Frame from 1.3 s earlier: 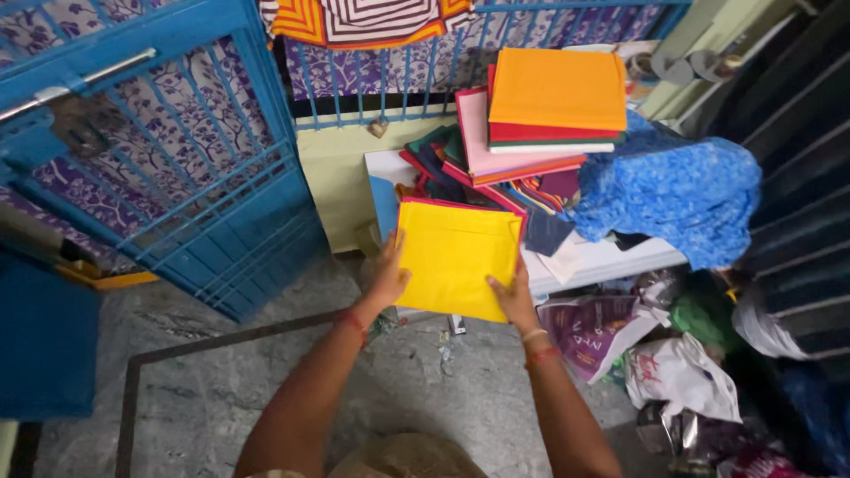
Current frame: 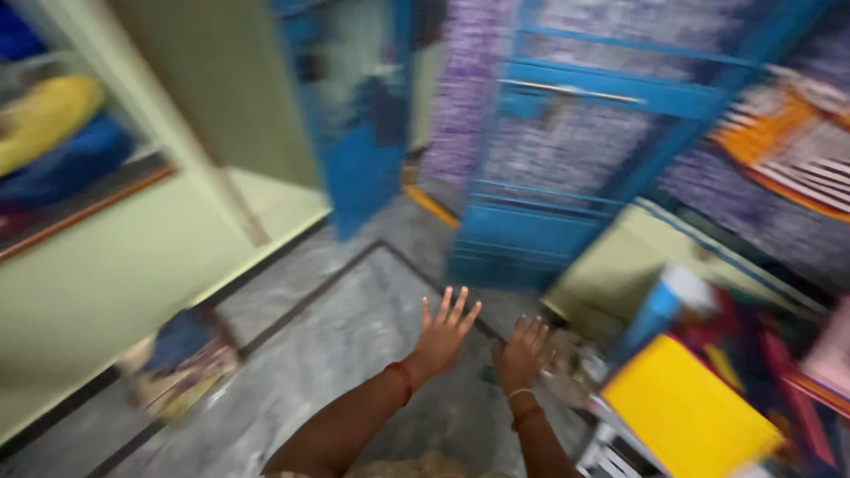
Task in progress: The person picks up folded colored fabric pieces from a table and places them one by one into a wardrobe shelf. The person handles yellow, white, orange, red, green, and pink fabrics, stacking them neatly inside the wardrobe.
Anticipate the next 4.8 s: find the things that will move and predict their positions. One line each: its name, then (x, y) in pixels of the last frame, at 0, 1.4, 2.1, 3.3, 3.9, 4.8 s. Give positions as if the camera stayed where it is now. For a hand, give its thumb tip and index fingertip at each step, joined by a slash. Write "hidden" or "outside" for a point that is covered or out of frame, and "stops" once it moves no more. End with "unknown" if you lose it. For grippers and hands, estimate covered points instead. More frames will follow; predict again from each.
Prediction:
left hand: (458, 345)/(477, 302) outside outside outside outside outside
right hand: (494, 340)/(524, 315) outside outside outside outside outside

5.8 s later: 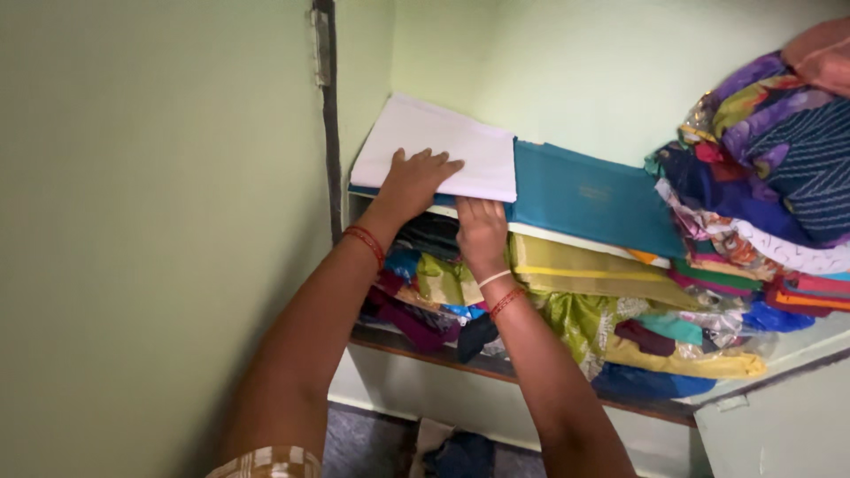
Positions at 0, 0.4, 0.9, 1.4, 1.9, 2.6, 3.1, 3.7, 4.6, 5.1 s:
folded white fabric: (438, 146) (443, 146) (433, 147) (386, 140) stops
folded teal fabric: (592, 197) (592, 197) (592, 197) (592, 197) (592, 197) (557, 151) (561, 158) (550, 182) (556, 196) (554, 182)
creased orange fabric: (641, 255) (641, 255) (641, 255) (641, 255) (641, 255) (641, 255) (641, 255) (641, 255) (593, 242) (570, 236)
left hand: (426, 183)/(459, 161) (441, 193)/(458, 159) (470, 211)/(454, 160) (437, 155)/(419, 120) (439, 157)/(415, 113) (445, 142)/(433, 113) (476, 192)/(481, 160) (502, 217)/(532, 208) (529, 232)/(531, 181) (520, 222)/(538, 194)
right hand: (466, 212)/(458, 193) (451, 220)/(458, 201) (477, 203)/(473, 182) (442, 173)/(466, 145) (446, 172)/(471, 145) (568, 179)/(574, 169) (583, 177)/(585, 172) (602, 246)/(593, 203) (556, 216)/(564, 192) (600, 261)/(608, 252)

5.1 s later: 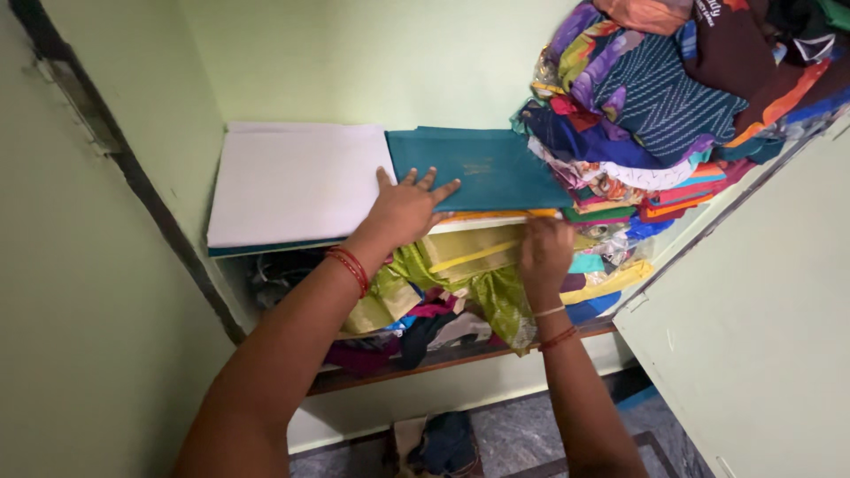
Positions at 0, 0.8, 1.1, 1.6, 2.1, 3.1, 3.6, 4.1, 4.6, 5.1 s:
folded teal fabric: (475, 170) (469, 173) (474, 168) (474, 167) (469, 158) (463, 159) (464, 165) (474, 164) (476, 162) (464, 154)
creased orange fabric: (498, 215) (498, 219) (497, 217) (496, 212) (522, 204) (491, 205) (502, 209) (504, 206) (516, 204) hidden
left hand: (449, 216)/(456, 181) (443, 217)/(445, 181) (466, 223)/(444, 171) (469, 215)/(441, 182) (458, 200)/(476, 175) (462, 215)/(466, 176) (447, 213)/(458, 178) (456, 204)/(449, 188) (477, 216)/(455, 168) (479, 223)/(454, 163)
right hand: (532, 231)/(537, 221) (542, 205)/(525, 166) (521, 231)/(526, 195) (506, 240)/(512, 212) (448, 208)/(451, 202) (519, 209)/(523, 193) (481, 251)/(481, 219) (477, 224)/(483, 227) (512, 212)/(519, 203) (480, 174)/(492, 149)

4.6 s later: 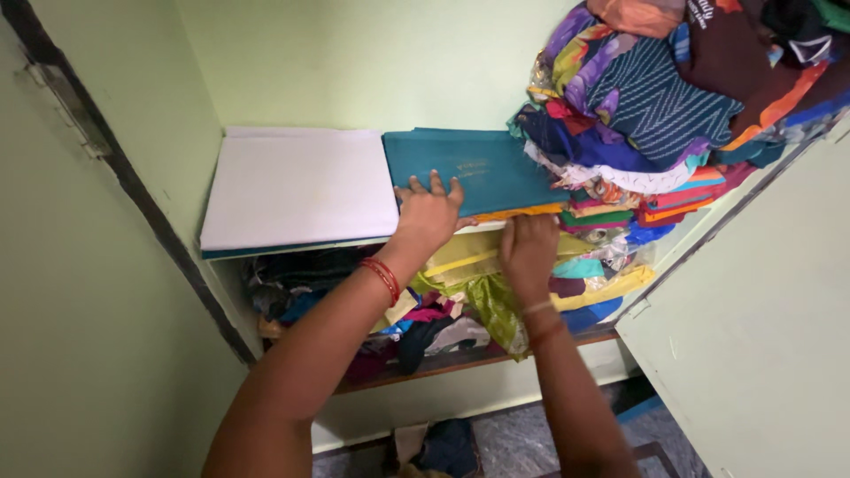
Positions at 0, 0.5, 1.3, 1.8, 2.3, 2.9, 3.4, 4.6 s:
folded teal fabric: (471, 171) (460, 164) (446, 201) (446, 201) (446, 201) (446, 201) hidden hidden
creased orange fabric: (511, 212) hidden hidden (447, 262) (447, 262) (447, 262) hidden hidden
left hand: (474, 225)/(452, 177) (476, 231)/(451, 173) (487, 227)/(455, 174) (440, 246)/(419, 195) (375, 316)/(356, 254) (416, 461)/(409, 388) outside unknown
right hand: (508, 221)/(515, 212) (476, 183)/(489, 159) (464, 177)/(471, 155) (465, 216)/(467, 190) (482, 370)/(497, 326) outside outside unknown

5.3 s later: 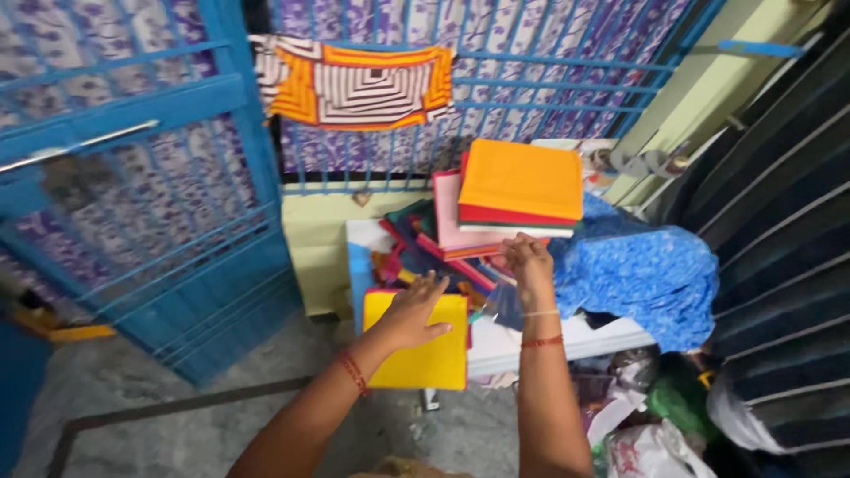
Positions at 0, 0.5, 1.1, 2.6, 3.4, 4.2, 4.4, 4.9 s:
folded orange fabric: (522, 181) (522, 181) (518, 166) (394, 279) outside hidden hidden hidden
left hand: (450, 329)/(444, 277) (490, 256)/(493, 215) (488, 255)/(493, 216) (343, 309)/(352, 294) outside unknown
right hand: (519, 239)/(516, 234) (541, 203)/(533, 200) (533, 180)/(527, 184) (447, 285)/(439, 268) outside outside unknown

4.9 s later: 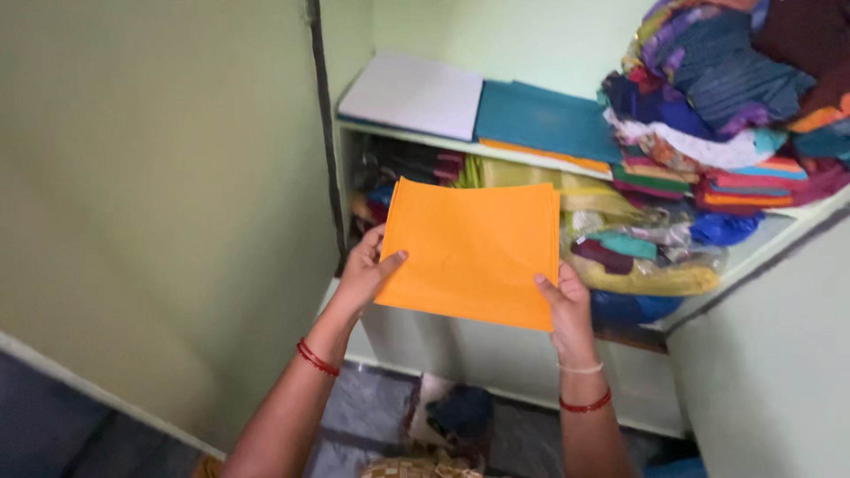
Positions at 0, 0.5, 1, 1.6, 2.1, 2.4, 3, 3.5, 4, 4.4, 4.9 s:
folded orange fabric: (471, 252) (463, 119) (454, 93) (450, 94) (434, 95) (429, 97) (422, 87) (425, 94) (439, 89) stops
left hand: (404, 252)/(403, 229) (391, 115)/(390, 103) (397, 96)/(395, 97) (396, 98)/(395, 99) (420, 118)/(418, 99) (423, 123)/(414, 102) (412, 129)/(407, 108) (411, 126)/(410, 104) (432, 110)/(420, 81) (430, 91)/(421, 67) (431, 102)/(419, 76)
right hand: (537, 276)/(538, 255) (535, 153)/(541, 144) (508, 106)/(514, 102) (501, 112)/(523, 92) (438, 130)/(450, 108) (450, 117)/(465, 94) (416, 136)/(429, 114) (432, 110)/(443, 86) (440, 131)/(447, 104) (444, 130)/(460, 104) (449, 120)/(463, 95)

